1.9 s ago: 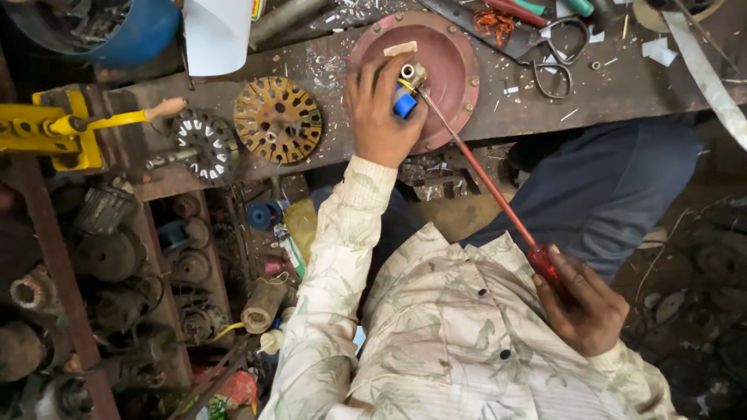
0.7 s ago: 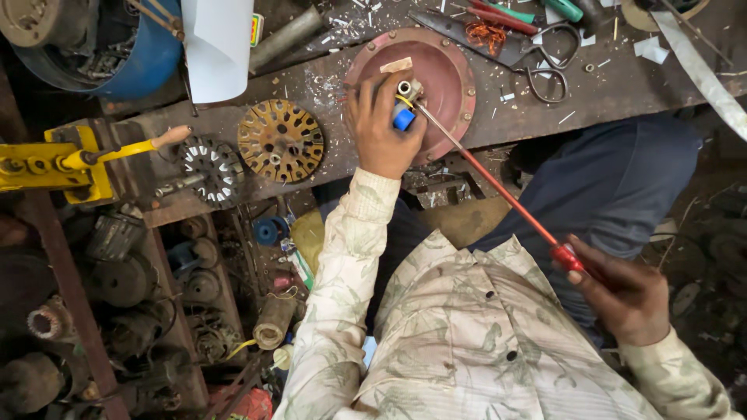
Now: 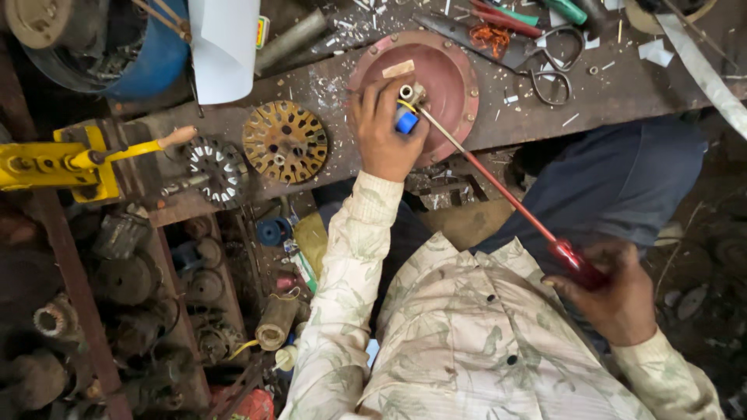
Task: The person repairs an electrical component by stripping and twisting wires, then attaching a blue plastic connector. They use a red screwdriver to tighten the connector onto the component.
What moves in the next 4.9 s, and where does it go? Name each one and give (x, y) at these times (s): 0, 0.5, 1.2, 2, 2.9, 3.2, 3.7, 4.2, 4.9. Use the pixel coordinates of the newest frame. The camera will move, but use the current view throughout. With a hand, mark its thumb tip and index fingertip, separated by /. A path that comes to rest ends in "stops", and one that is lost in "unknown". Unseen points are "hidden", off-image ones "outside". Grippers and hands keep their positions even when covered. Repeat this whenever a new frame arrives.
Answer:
long red screwdriver: (511, 199) (520, 198) (526, 198) (525, 200) (526, 199) (526, 192) (523, 200) stops
left hand: (424, 112)/(411, 76) (426, 111)/(410, 79) (426, 109)/(411, 77) (426, 108)/(410, 78) (426, 108)/(410, 81) (425, 108)/(409, 79) (428, 112)/(410, 91) stops
right hand: (563, 269)/(593, 243) (569, 266)/(602, 249) (584, 268)/(595, 253) (588, 270)/(595, 256) (582, 267)/(595, 246) (587, 259)/(593, 244) (579, 272)/(589, 246) stops

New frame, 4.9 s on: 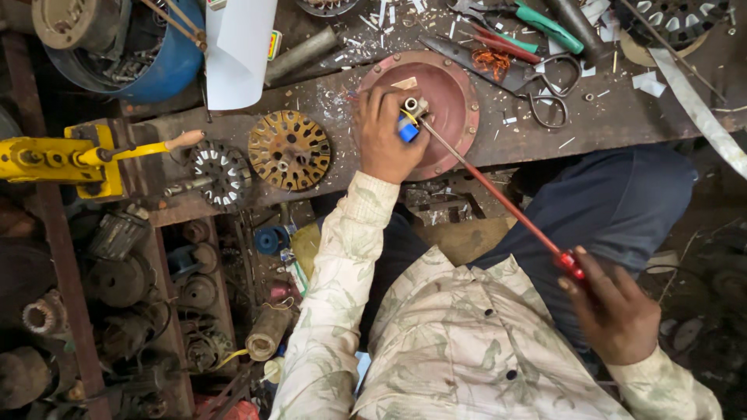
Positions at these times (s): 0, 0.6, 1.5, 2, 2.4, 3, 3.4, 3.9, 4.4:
long red screwdriver: (516, 212) (509, 206) (509, 211) (511, 205) (510, 203) (503, 211) (563, 168) (512, 71) (500, 57)
blue capacitor with wires on motor shaft: (407, 128) (402, 124) (403, 125) (404, 123) (405, 123) (405, 127) (398, 126) (406, 107) (392, 90)
left hand: (427, 121)/(411, 97) (424, 113)/(408, 89) (425, 117)/(408, 93) (424, 117)/(408, 92) (421, 117)/(407, 93) (424, 119)/(404, 94) (420, 144)/(383, 101) (433, 193)/(400, 153) (413, 168)/(404, 146)
right hand: (565, 285)/(580, 252) (563, 282)/(577, 251) (574, 272)/(557, 264) (566, 268)/(566, 243) (550, 275)/(558, 239) (556, 277)/(545, 251) (589, 246)/(595, 211) (528, 129)/(529, 102) (466, 102)/(469, 72)

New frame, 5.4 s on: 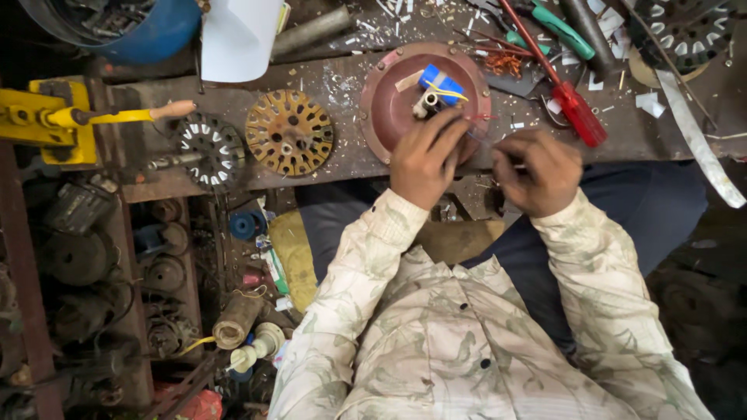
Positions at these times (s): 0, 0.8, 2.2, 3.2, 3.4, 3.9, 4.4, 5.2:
blue capacitor with wires on motor shaft: (441, 85) (453, 86) (449, 100) (446, 104) (448, 106) (447, 96) (444, 87) (445, 83)
left hand: (450, 143)/(463, 116) (469, 125)/(465, 107) (431, 182)/(448, 161) (441, 159)/(447, 144) (451, 162)/(460, 149) (468, 164)/(479, 148) (467, 154)/(470, 132) (483, 143)/(486, 135)
right hand: (500, 149)/(508, 142) (486, 139)/(503, 137) (457, 179)/(462, 170) (477, 155)/(484, 149) (477, 173)/(481, 164) (487, 172)/(488, 159) (486, 150)/(497, 146) (489, 146)/(502, 136)

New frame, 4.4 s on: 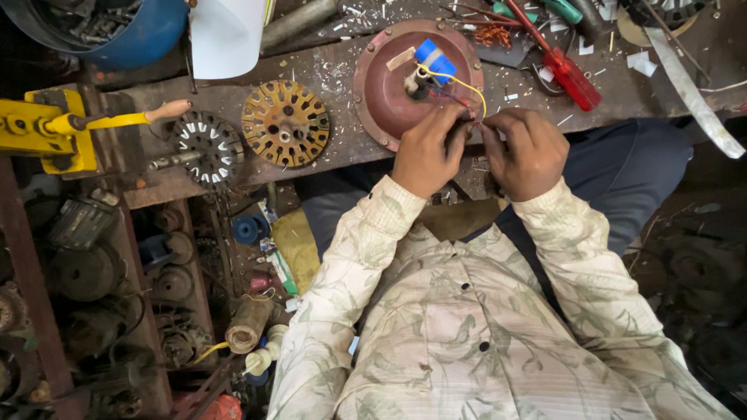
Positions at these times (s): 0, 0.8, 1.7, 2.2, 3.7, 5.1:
left hand: (463, 130)/(465, 106) (478, 118)/(480, 110) (480, 117)/(463, 112) (479, 121)/(462, 114) (434, 130)/(440, 117) (435, 129)/(440, 109)
right hand: (482, 121)/(492, 115) (484, 119)/(497, 108) (504, 117)/(512, 106) (501, 123)/(507, 117) (467, 134)/(475, 130) (464, 122)/(458, 112)

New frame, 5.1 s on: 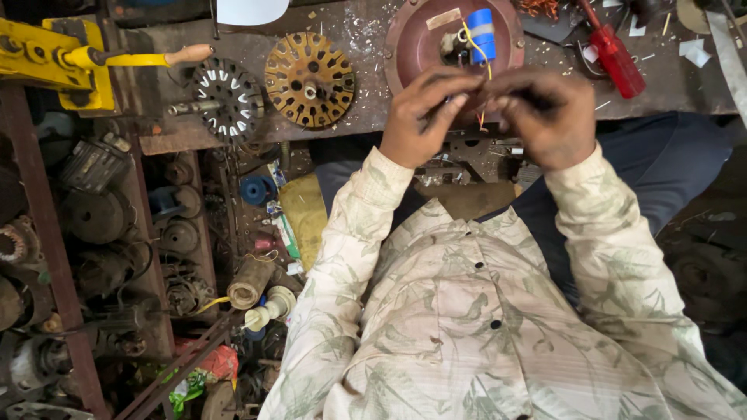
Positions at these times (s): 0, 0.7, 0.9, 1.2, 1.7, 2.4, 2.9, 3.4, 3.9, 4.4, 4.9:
blue capacitor with wires on motor shaft: (480, 36) (481, 33) (481, 32) (482, 26) (482, 23) (480, 21) (476, 15) (482, 15) (487, 18) (482, 28) (485, 26)
left hand: (464, 97)/(472, 75) (497, 81)/(501, 59) (497, 88)/(508, 68) (503, 88)/(515, 70) (512, 84)/(515, 54) (516, 86)/(511, 49) (514, 82)/(505, 48) (517, 81)/(503, 49) (522, 86)/(512, 49) (497, 91)/(491, 66) (465, 71)/(471, 49)
right hand: (497, 91)/(492, 79) (519, 78)/(532, 73) (529, 95)/(534, 84) (534, 85)/(544, 81) (522, 82)/(543, 82) (527, 93)/(537, 93) (536, 93)/(546, 85) (552, 85)/(569, 79) (558, 86)/(552, 92) (560, 95)/(543, 119) (497, 111)/(510, 108)

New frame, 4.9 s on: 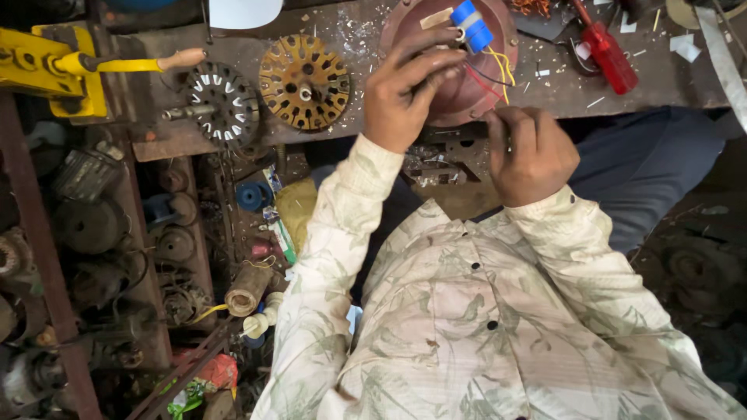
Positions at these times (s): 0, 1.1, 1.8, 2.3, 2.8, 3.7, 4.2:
blue capacitor with wires on motor shaft: (472, 27) (444, 19) (460, 19) stops
left hand: (453, 72)/(458, 50) (487, 87)/(503, 66) (499, 86)/(517, 46) (501, 83)/(500, 51) (502, 86)/(504, 55) stops
right hand: (486, 111)/(499, 107) (505, 90)/(513, 76) (505, 83)/(523, 84) (507, 82)/(514, 88) (509, 77)/(517, 78) (528, 82)/(541, 69) (527, 82)/(539, 70)

